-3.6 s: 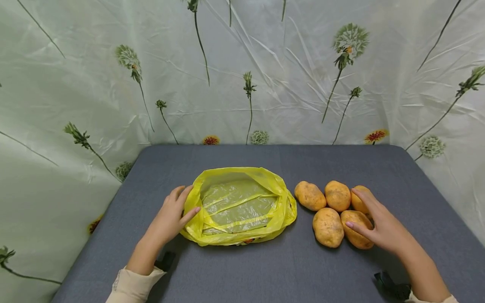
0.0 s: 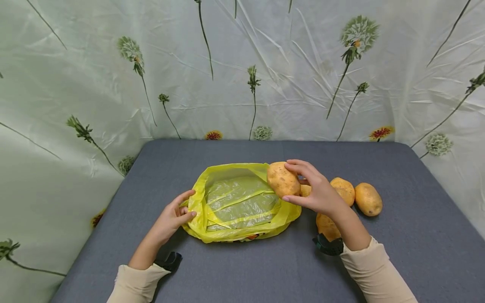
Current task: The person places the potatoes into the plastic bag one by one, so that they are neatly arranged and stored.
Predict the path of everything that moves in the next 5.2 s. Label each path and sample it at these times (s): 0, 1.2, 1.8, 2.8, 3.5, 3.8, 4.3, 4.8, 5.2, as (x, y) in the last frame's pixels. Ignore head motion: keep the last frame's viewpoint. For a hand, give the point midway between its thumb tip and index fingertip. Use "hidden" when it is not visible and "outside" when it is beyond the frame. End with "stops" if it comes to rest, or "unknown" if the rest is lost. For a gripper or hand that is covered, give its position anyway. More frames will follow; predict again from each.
yellow-brown potato: (283, 180) (229, 183) (225, 184) stops
right hand: (284, 183) (224, 184) (220, 184) (224, 182) (238, 182) (249, 183) (271, 191) (298, 199) (319, 208)

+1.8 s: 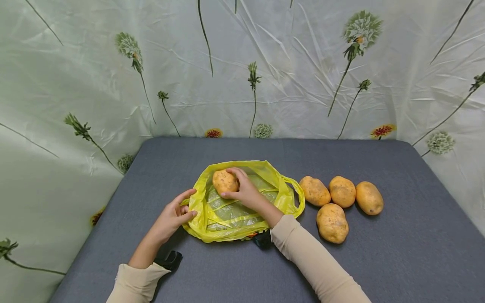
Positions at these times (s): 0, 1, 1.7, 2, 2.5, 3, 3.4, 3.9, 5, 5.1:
right hand: (220, 182) (224, 180) (238, 181) (249, 182) (272, 189) (299, 198) (320, 207) (335, 218) (335, 223) (336, 223)

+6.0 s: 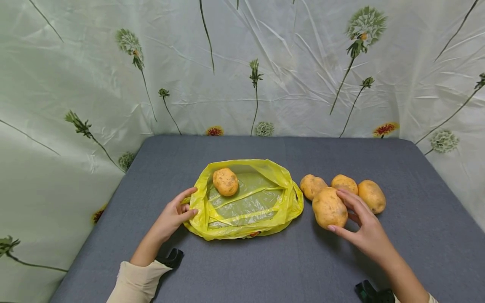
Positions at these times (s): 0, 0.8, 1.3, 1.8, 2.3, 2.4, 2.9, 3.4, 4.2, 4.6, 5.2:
yellow-brown potato: (330, 209) (289, 190) (266, 182) (252, 179) stops
right hand: (333, 213) (292, 194) (267, 182) (252, 177) (248, 176) (248, 176) (247, 176) (251, 173) (273, 175) (294, 178) (330, 181)

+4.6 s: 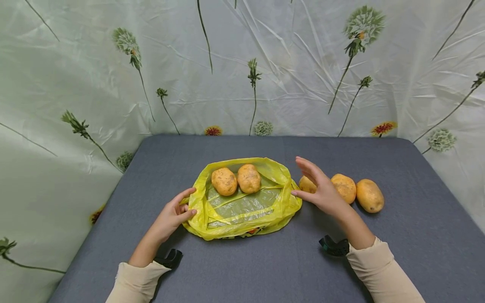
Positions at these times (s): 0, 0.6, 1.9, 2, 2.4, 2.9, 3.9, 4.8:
smooth oval potato: (370, 195) (370, 195) (370, 195) (370, 195) (370, 195) (371, 192) (350, 181) (290, 178)
right hand: (293, 177) (329, 180) (373, 192) (373, 192) (371, 194) (373, 191) (354, 183) (291, 181)

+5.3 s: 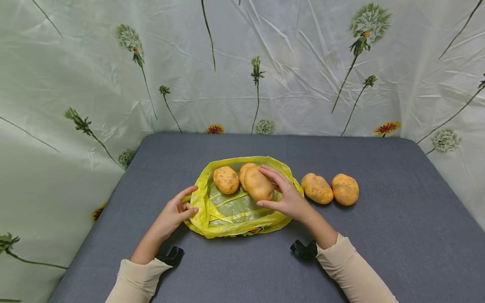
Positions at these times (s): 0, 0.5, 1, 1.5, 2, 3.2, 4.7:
smooth oval potato: (258, 185) (239, 192) (221, 201) (216, 207) hidden (217, 207) (217, 207)
right hand: (257, 187) (235, 195) (217, 204) (210, 208) unknown

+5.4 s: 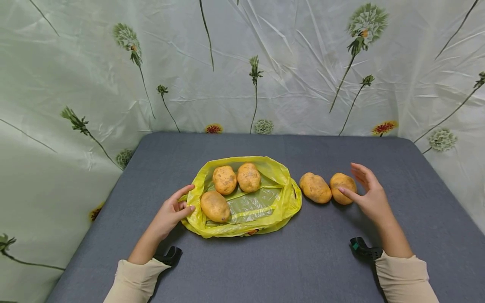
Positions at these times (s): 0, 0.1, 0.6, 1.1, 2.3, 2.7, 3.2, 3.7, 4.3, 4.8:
yellow-brown potato: (343, 189) (343, 189) (345, 190) (345, 191) (330, 175) (305, 169) (275, 172) (252, 183) (243, 201) (242, 204)
right hand: (345, 177) (347, 178) (346, 184) (346, 187) (329, 173) (305, 169) (273, 171) (249, 183) (238, 200) (235, 204)

